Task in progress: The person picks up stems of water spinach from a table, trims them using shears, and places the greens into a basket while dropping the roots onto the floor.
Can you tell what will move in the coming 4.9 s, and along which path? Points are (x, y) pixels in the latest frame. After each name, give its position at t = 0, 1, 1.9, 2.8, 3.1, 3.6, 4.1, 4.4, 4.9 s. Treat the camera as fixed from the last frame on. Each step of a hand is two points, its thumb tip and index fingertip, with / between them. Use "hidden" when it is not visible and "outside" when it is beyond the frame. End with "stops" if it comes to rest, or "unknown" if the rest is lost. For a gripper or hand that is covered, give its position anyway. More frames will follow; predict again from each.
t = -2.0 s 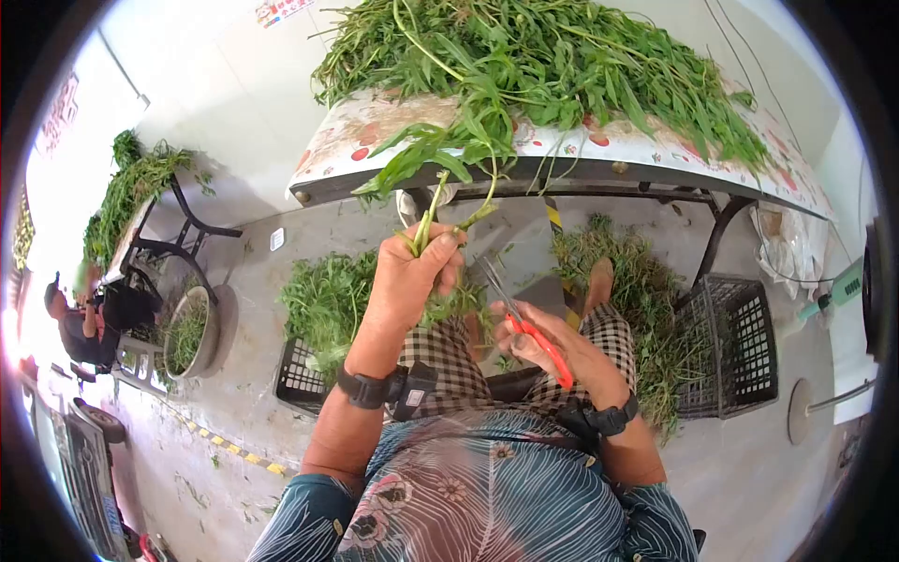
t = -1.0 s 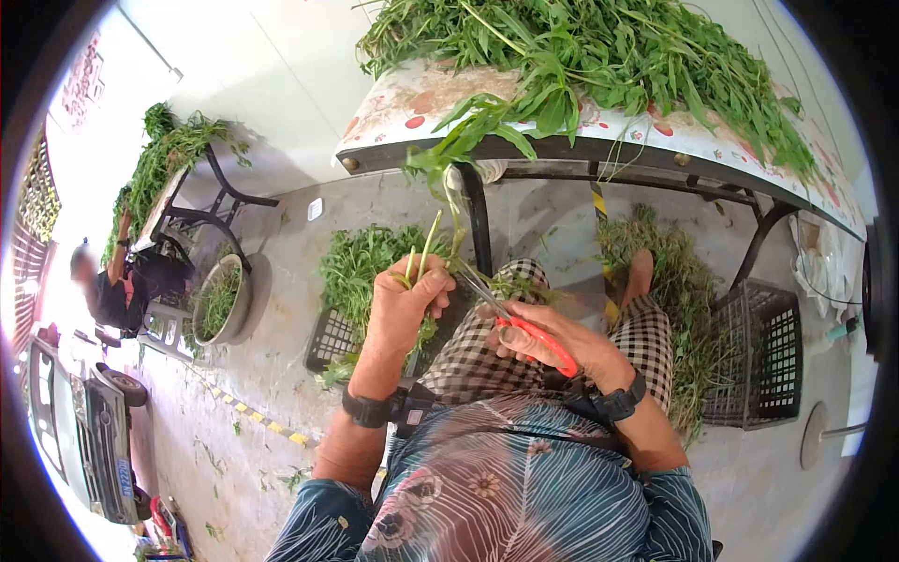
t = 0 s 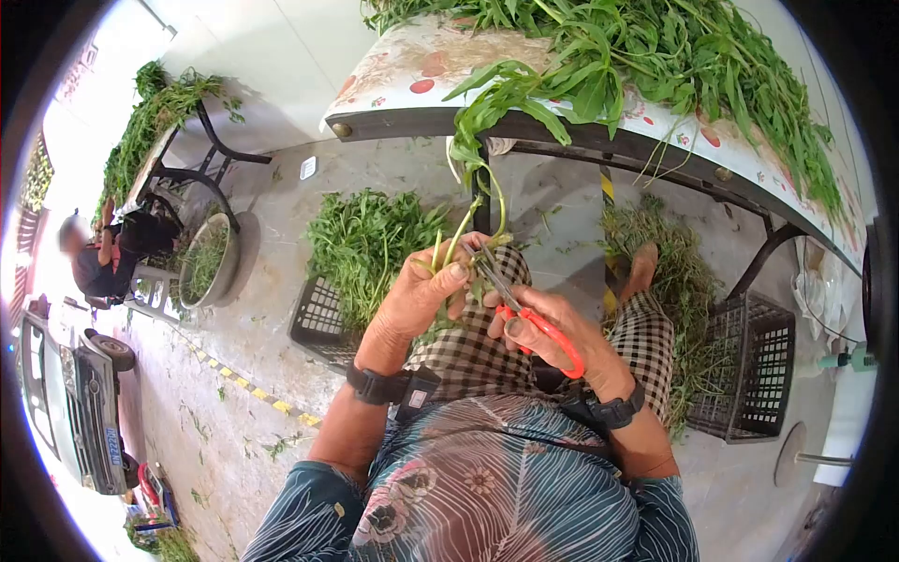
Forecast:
red-handled shears: (520, 313) (580, 298) (643, 271) (656, 274) (643, 276) (644, 273) (612, 275) stops
bunch of trimmed water spinach stems: (442, 270) (419, 259) (478, 258) (437, 213) (518, 241) (521, 234) (537, 252) (544, 258) (544, 261)
short water spinach stalk with roots: (492, 242) (476, 219) (604, 255) (597, 265) (604, 260) (583, 201) (597, 229) (600, 234) (603, 238)
left hand: (466, 264)/(467, 280) (417, 230)/(432, 252) (486, 229)/(496, 253) (458, 185)/(473, 191) (554, 246)/(551, 243) (551, 228)/(549, 232) (563, 251)/(564, 252) (567, 257)/(572, 250) (562, 264)/(571, 258)
right hand: (509, 323)/(492, 303) (562, 307)/(559, 290) (625, 252)/(634, 245) (660, 251)/(662, 245) (641, 255)/(644, 247) (654, 261)/(619, 246) (611, 274)/(590, 248) (627, 274)/(580, 259) (617, 272)/(587, 268)

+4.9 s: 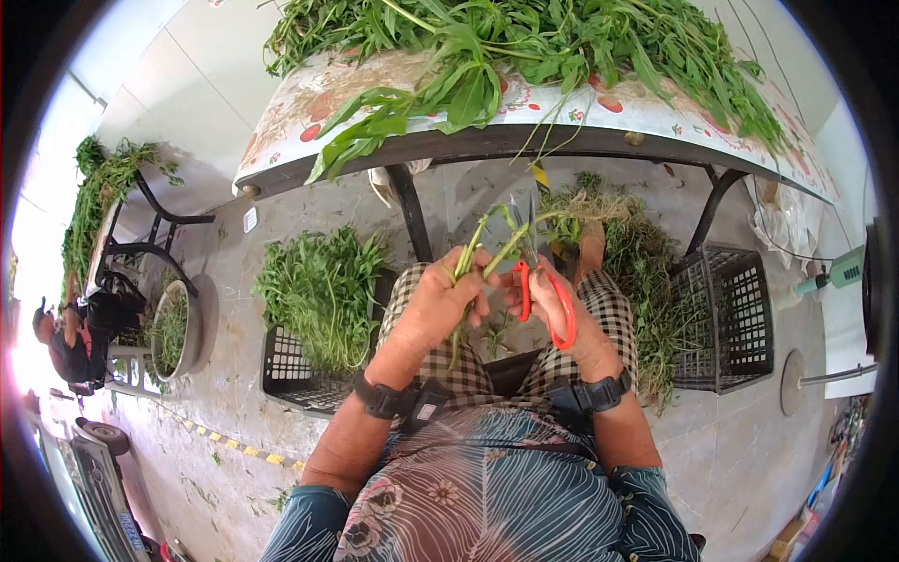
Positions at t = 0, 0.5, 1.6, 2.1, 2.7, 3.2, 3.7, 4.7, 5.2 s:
red-handled shears: (537, 275) (538, 282) (562, 282) (555, 292) (552, 295) (551, 295) (555, 297) (550, 298) (542, 295)
bunch of trimmed water spinach stems: (461, 274) (465, 278) (275, 259) (252, 306) (265, 337) (239, 304) (295, 315) (300, 311) (280, 302)
left hand: (479, 273)/(488, 264) (485, 276)/(496, 265) (267, 226)/(278, 223) (249, 299)/(262, 299) (266, 333)/(271, 331) (220, 304)/(222, 299) (304, 321)/(298, 321) (314, 333)/(306, 313) (285, 301)/(290, 301)
right hand: (536, 268)/(510, 269) (535, 268)/(509, 279) (564, 261)/(548, 262) (563, 265)/(546, 267) (557, 270)/(545, 275) (552, 272)/(541, 277) (553, 275)/(545, 281) (544, 276)/(538, 281) (538, 273)/(531, 277)

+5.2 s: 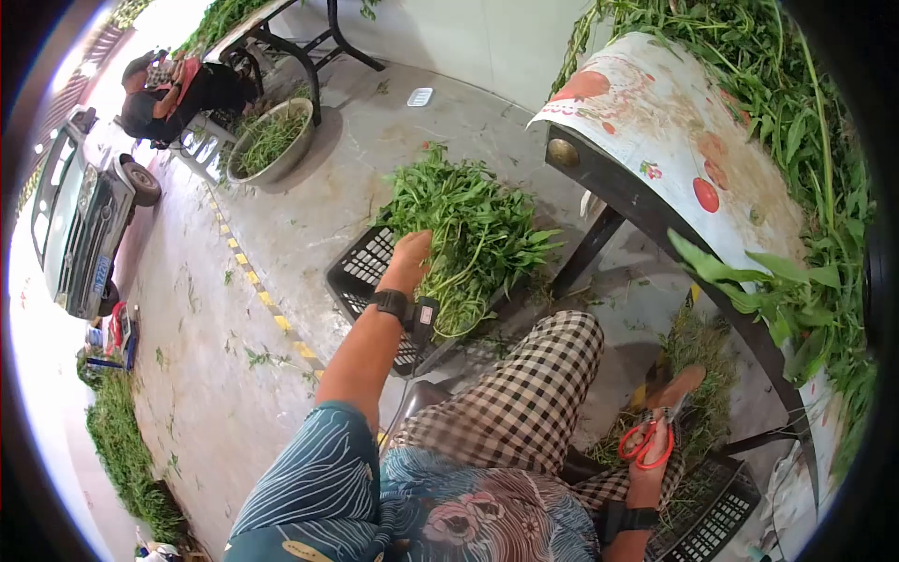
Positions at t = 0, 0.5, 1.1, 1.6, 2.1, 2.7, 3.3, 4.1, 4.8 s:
red-handled shears: (652, 434) (656, 483) hidden hidden hidden hidden hidden hidden hidden
left hand: (432, 233)/(434, 234) (628, 324)/(627, 325) (825, 322)/(828, 318) stops
right hand: (666, 419)/(655, 411) (655, 504)/(645, 464) unknown

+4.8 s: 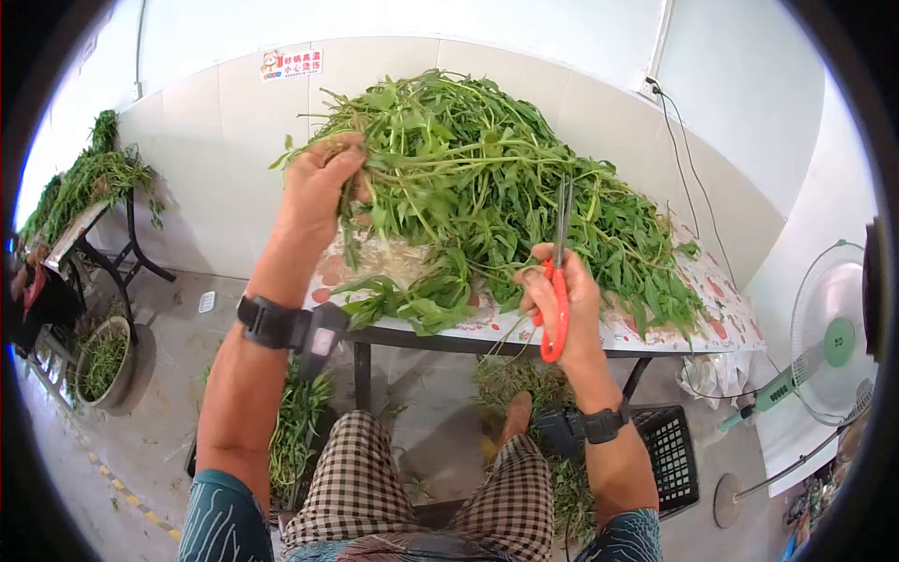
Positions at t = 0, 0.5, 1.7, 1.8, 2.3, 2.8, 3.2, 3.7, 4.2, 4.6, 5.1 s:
red-handled shears: (556, 278) (563, 272) (600, 231) (615, 236) (732, 253) (745, 288) (588, 277) (607, 306) (633, 370) (627, 386) (596, 381)
branching water spinach plant with root clump: (435, 169) (289, 93) (508, 210) (532, 213) (598, 242) (596, 173) (488, 235) (503, 247) (514, 254) stops
left hand: (359, 153)/(363, 141) (175, 110)/(180, 100) (593, 218)/(596, 185) (586, 223)/(591, 185) (554, 313)/(533, 217) (488, 147)/(494, 122) (416, 234)/(428, 216) (546, 316)/(544, 308) (539, 305)/(537, 307) stops
right hand: (530, 271)/(536, 252) (534, 269)/(538, 248) (548, 243)/(600, 160) (577, 235)/(619, 173) (697, 230)/(711, 205) (720, 248)/(746, 199) (585, 247)/(586, 245) (612, 265)/(588, 268) (637, 360)/(622, 369) (656, 410)/(614, 370) (595, 386)/(592, 366)

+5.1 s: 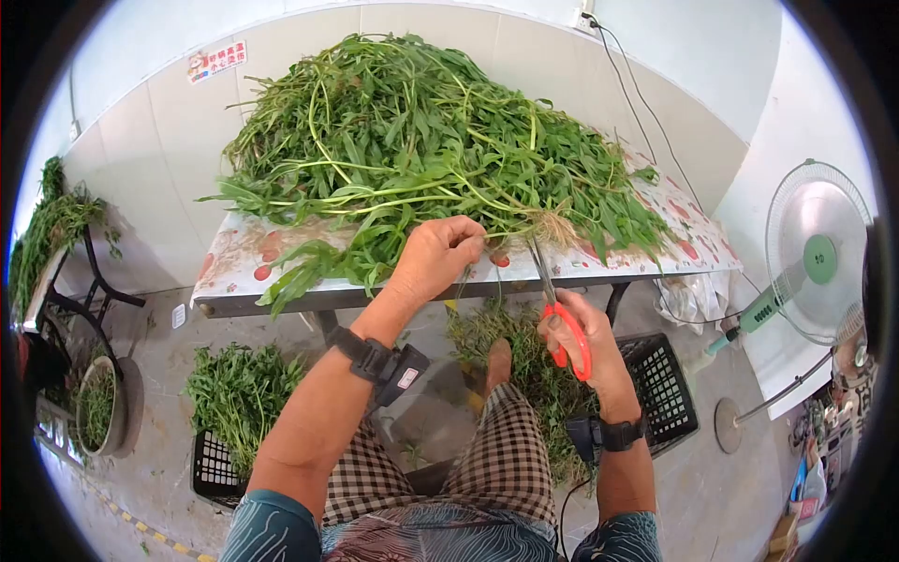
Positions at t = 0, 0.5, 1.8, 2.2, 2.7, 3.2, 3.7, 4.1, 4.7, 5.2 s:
red-handled shears: (556, 312) (554, 309) (544, 323) (541, 310) (552, 309) (536, 231) (654, 208) (637, 186) (625, 210) (610, 220)
branching water spinach plant with root clump: (449, 194) (447, 194) (457, 188) (453, 186) (453, 185) (442, 188) (499, 175) (493, 161) (502, 164) (502, 176)
long curved water spinach stem: hidden hidden hidden hidden hidden hidden (544, 220) (540, 230) (544, 239) (530, 228)
left hand: (479, 245)/(478, 242) (479, 246)/(478, 245) (491, 249)/(489, 239) (493, 248)/(488, 242) (491, 249)/(480, 242) (461, 206)/(461, 202) (457, 206)/(456, 210) (459, 213)/(462, 212) (490, 214)/(494, 208) (508, 245)/(508, 233)
right hand: (554, 317)/(550, 297) (546, 307)/(542, 296) (538, 319)/(523, 311) (537, 298)/(521, 298) (540, 303)/(535, 299) (545, 235)/(551, 211) (635, 197)/(642, 186) (622, 181)/(627, 166) (614, 200)/(617, 184) (598, 213)/(598, 204)

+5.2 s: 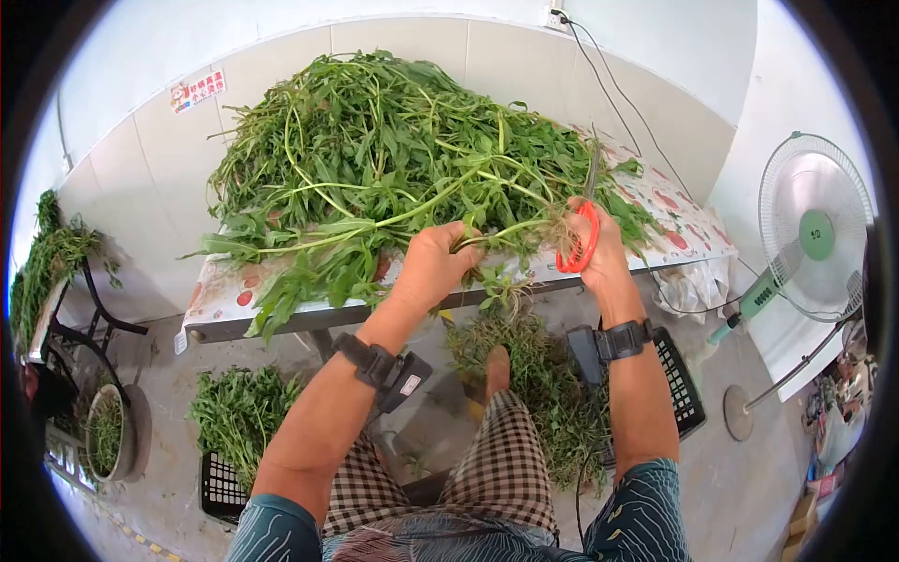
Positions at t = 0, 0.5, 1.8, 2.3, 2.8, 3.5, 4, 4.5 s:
red-handled shears: (583, 218) (609, 304) (567, 292) (566, 298) (563, 325) (394, 376) (350, 415) (332, 408)
branching water spinach plant with root clump: (461, 185) (448, 183) (376, 188) stops
long curved water spinach stem: (499, 235) (484, 228) (430, 179) (82, 184) (73, 144) (121, 334) (228, 408) (233, 417)
left hand: (475, 254)/(476, 242) (469, 246)/(469, 239) (428, 201)/(438, 193) unknown
right hand: (569, 213)/(570, 203) (619, 298)/(585, 282) (557, 278)/(549, 289) (557, 289)/(550, 299) (565, 318)/(546, 313) (414, 393)/(361, 358) (335, 425)/(328, 407) (306, 417)/(310, 402)

